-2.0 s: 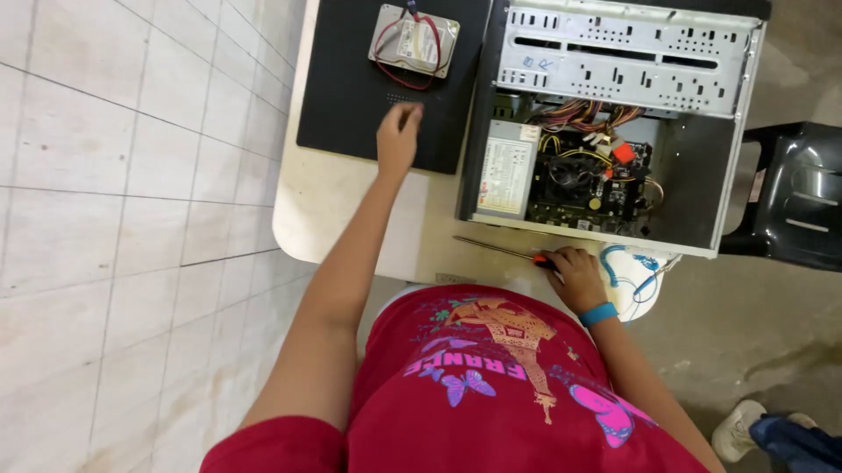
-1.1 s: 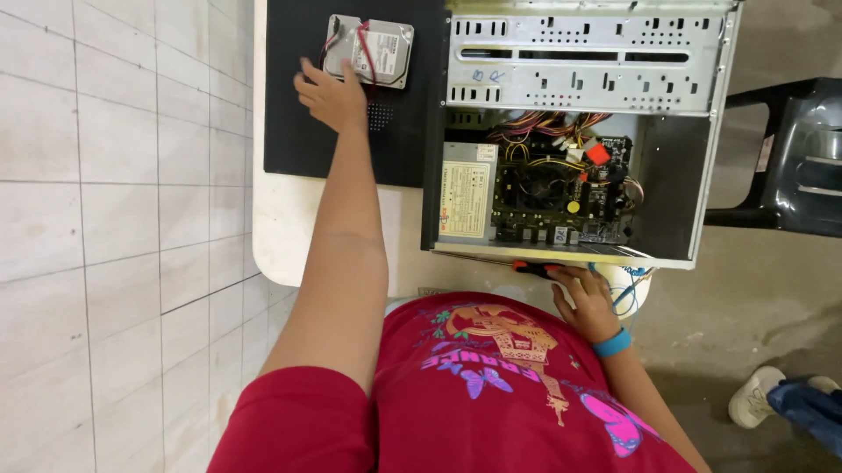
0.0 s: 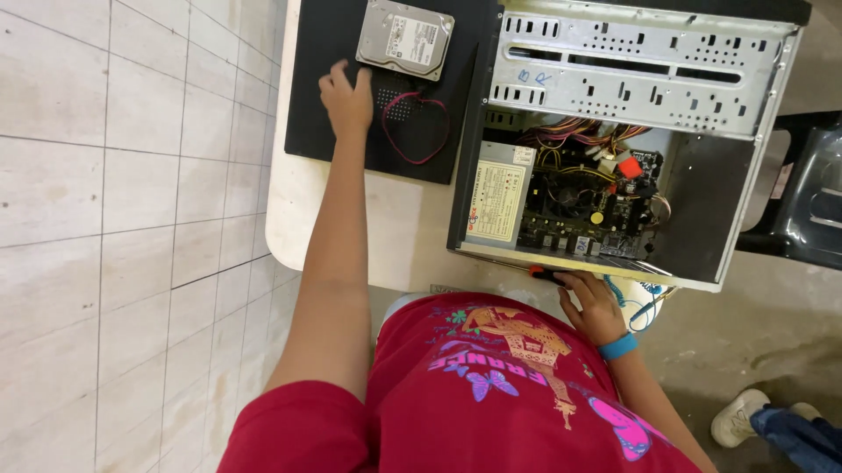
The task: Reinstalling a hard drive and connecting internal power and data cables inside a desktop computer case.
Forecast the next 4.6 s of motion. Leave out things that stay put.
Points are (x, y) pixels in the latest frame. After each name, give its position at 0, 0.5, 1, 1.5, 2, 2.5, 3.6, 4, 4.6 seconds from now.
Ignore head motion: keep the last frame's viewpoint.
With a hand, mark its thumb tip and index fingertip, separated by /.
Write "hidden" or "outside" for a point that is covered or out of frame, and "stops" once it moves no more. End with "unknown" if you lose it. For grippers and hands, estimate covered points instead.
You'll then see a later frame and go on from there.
silver hard drive: (405, 38) (405, 38) (405, 38) (405, 38) (404, 42) (397, 31) (647, 228) (674, 228) (654, 250)
left hand: (363, 72)/(347, 61) (394, 31)/(391, 34) (529, 175)/(528, 166) (487, 117)/(496, 102) (394, 48)/(349, 54) (406, 36)/(354, 35) (636, 231)/(595, 175) (688, 234)/(651, 166) (680, 250)/(681, 159)
right hand: (560, 291)/(557, 273) (564, 292)/(559, 275) (604, 302)/(589, 293) (608, 219)/(593, 202) (632, 250)/(614, 245) (623, 248)/(604, 240) (675, 271)/(679, 249) (676, 283)/(686, 272) (633, 299)/(657, 301)

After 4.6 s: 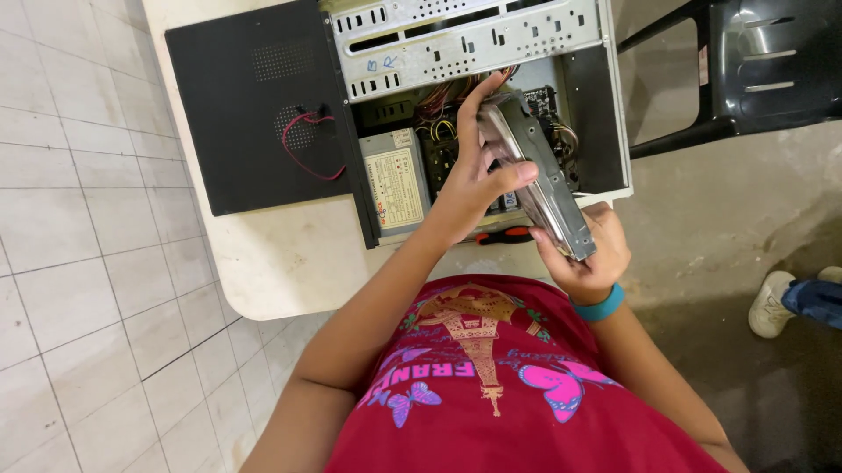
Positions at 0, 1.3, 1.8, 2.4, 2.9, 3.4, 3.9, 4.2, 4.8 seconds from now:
silver hard drive: (535, 175) (514, 169) (558, 166) (524, 184) (573, 125) (570, 99) (565, 100) (568, 94) (538, 122)
left hand: (529, 165)/(500, 82) (478, 116)/(529, 114) (528, 161)/(513, 94) (483, 125)/(566, 156) (580, 66)/(587, 144) (572, 79)/(535, 105) (520, 109)/(521, 66) (527, 120)/(505, 66) (566, 96)/(534, 100)
right hand: (537, 228)/(557, 221) (580, 205)/(575, 170) (555, 193)/(554, 204) (543, 213)/(553, 180) (543, 176)/(569, 172) (559, 147)/(574, 156) (556, 134)/(569, 137) (558, 124)/(569, 127) (518, 178)/(547, 156)

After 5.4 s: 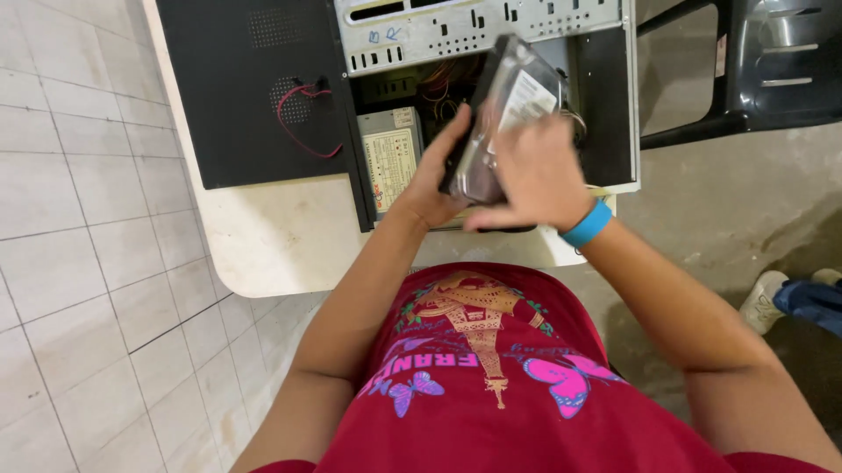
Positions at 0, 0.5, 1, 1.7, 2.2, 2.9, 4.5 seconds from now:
silver hard drive: (507, 116) (526, 124) (593, 101) (568, 79) stops
left hand: (467, 109)/(500, 135) (499, 106)/(536, 119) (602, 121)/(594, 82) (518, 101)/(525, 53) (518, 107)/(512, 57) (518, 107)/(512, 58) unknown
right hand: (458, 229)/(498, 114) (575, 80)/(572, 64) (563, 151)/(580, 125) (561, 110)/(577, 108) (559, 114)/(568, 103) (559, 112)/(568, 92) (550, 119)/(579, 101)

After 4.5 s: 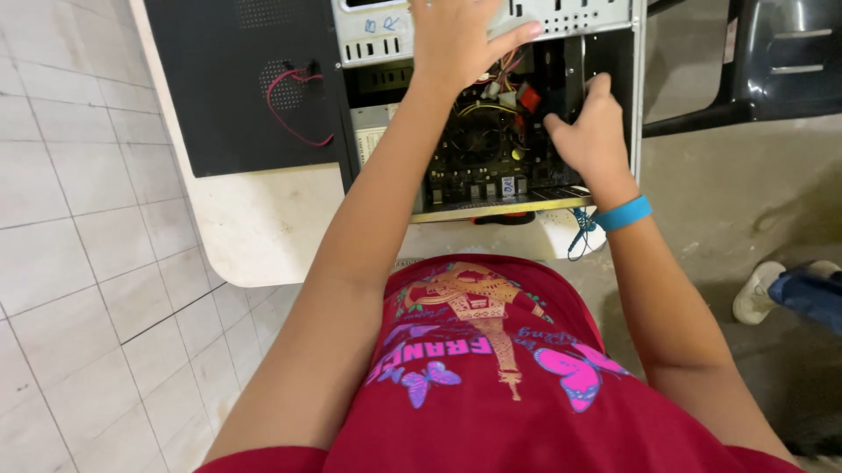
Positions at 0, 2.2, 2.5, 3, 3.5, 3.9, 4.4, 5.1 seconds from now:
silver hard drive: (567, 76) (561, 65) (564, 74) (564, 65) (562, 63) (562, 64) (560, 57) (558, 58)
right hand: (551, 115)/(581, 98) (542, 72)/(568, 59) (549, 112)/(573, 87) (567, 83)/(581, 77) (557, 91)/(571, 94) (549, 89)/(576, 80) (550, 74)/(570, 83) (550, 81)/(574, 71)

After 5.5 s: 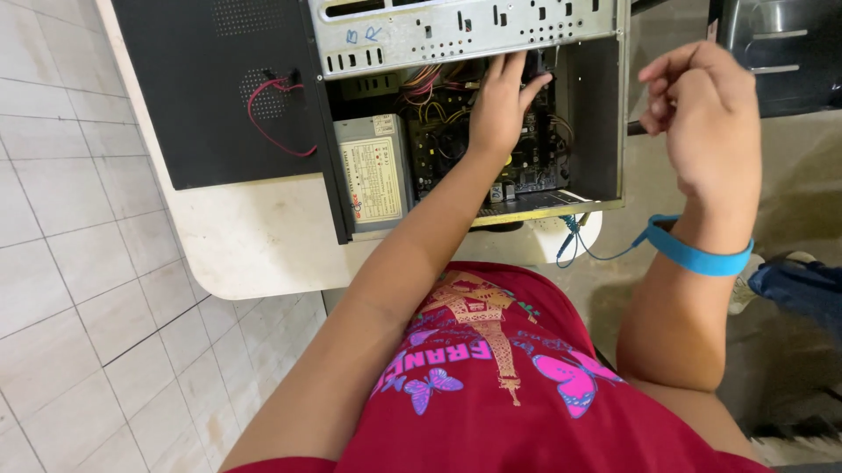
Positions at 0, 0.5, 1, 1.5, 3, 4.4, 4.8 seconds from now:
orange and black screwdriver: (495, 227) hidden hidden hidden hidden (455, 237) (444, 275)
left hand: (550, 75)/(526, 38) (550, 73)/(521, 48) (549, 76)/(520, 49) (545, 75)/(521, 52) (508, 101)/(514, 71) (349, 197)/(348, 191) (351, 210)/(349, 199)
right hand: (681, 96)/(646, 84) (588, 74)/(574, 73) (598, 62)/(598, 57) (593, 57)/(589, 52) (630, 57)/(624, 41) (476, 237)/(463, 217) (475, 269)/(468, 250)

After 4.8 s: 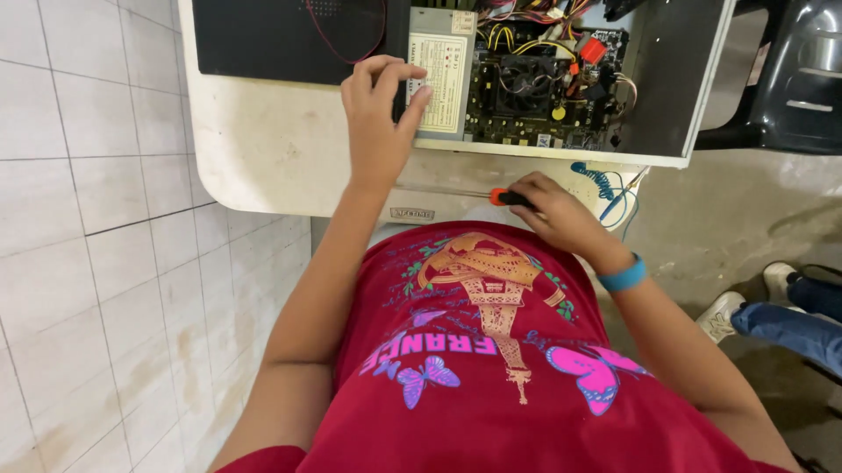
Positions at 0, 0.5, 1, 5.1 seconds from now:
orange and black screwdriver: (495, 197) (743, 58) outside hidden
left hand: (427, 88)/(425, 78) (547, 12)/outside outside (607, 14)/(636, 33)
right hand: (516, 210)/(511, 191) outside outside unknown

